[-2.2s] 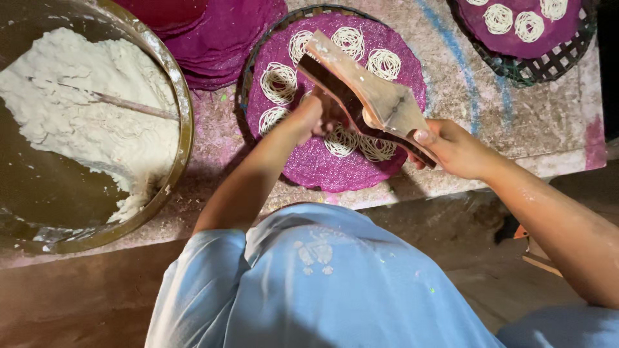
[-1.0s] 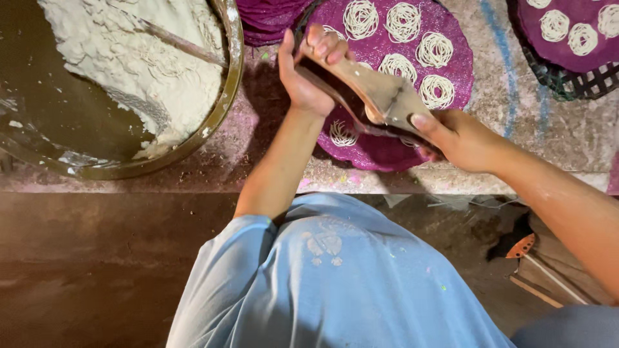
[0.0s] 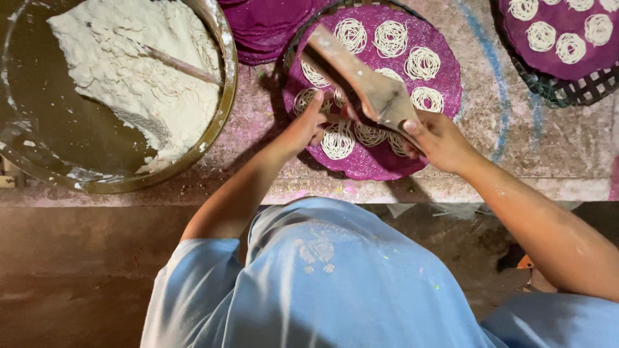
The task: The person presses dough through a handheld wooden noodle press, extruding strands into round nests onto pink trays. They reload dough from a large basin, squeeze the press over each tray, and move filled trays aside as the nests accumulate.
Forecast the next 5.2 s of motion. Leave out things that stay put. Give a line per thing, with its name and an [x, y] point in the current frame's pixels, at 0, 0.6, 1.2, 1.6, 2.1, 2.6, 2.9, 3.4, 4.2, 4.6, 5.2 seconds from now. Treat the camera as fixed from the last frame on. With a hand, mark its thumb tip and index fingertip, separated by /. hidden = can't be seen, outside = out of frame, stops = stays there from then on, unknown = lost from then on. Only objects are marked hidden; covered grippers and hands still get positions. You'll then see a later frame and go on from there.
wooden noodle press: [377, 97] [503, 134] [513, 136] [507, 162] [512, 139] [505, 147] [447, 119] [353, 99] [366, 85] [365, 87] [345, 78]
round red mesh mat: outside outside outside outside outside [366, 83] [374, 88] stops
left hand: [317, 95]/[329, 94] [278, 133]/[267, 117] outside outside [364, 44]/[355, 41] [354, 166]/[368, 146] [365, 121]/[370, 81] [258, 30]/[290, 53] [283, 26]/[309, 39] [319, 73]/[341, 86] [251, 9]/[288, 18]
right hand: [407, 121]/[405, 139] [486, 168]/[489, 170] [501, 170]/[475, 163] [486, 203]/[464, 190] [492, 183]/[469, 168] [488, 195]/[468, 172] [463, 166]/[428, 171] [391, 117]/[394, 135] [403, 103]/[409, 120] [402, 108]/[397, 113] [389, 89]/[388, 118]

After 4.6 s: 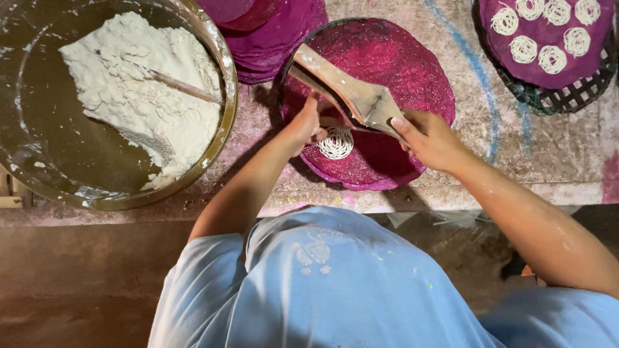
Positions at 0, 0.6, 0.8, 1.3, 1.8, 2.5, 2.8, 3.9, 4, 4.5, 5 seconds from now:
wooden noodle press: [360, 102] [340, 93] [327, 78] [325, 78] [338, 69] [359, 34] [291, 147] [147, 102] [155, 98] [131, 103] [132, 114]
wooden dough spatula: [186, 88] [186, 88] [186, 88] [186, 88] [186, 88] [186, 88] [186, 88] [186, 88] [186, 88] [216, 96] [128, 65]
left hand: [315, 89]/[337, 100] [250, 33]/[284, 40] [237, 21]/[265, 42] [262, 24]/[269, 46] [260, 26]/[306, 27] [296, 109]/[297, 77] [299, 151]/[310, 114] [158, 136]/[175, 128] [155, 133]/[168, 126] [129, 143]/[134, 133] [120, 152]/[130, 140]
right hand: [396, 120]/[392, 125] [383, 102]/[383, 130] [365, 87]/[373, 105] [364, 84]/[370, 102] [377, 74]/[382, 92] [383, 72]/[386, 78] [348, 172]/[366, 128] [215, 51]/[190, 13] [236, 80]/[234, 45] [268, 107]/[264, 95] [213, 76]/[181, 51]

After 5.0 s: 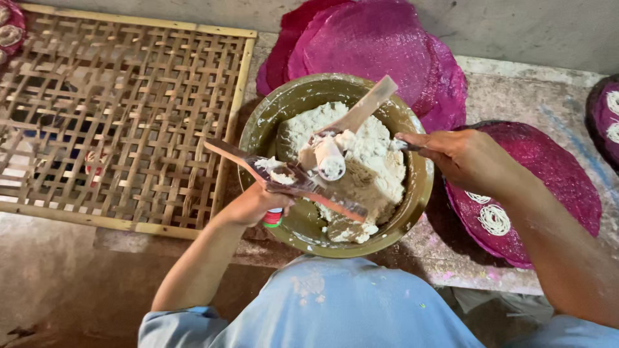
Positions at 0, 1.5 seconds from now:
wooden noodle press: [305, 172] [302, 130]
wooden dough spatula: [404, 146] [326, 137]
left hand: [288, 202]/[296, 193] [317, 148]/[298, 106]
right hand: [417, 155]/[397, 135] [360, 183]/[349, 155]

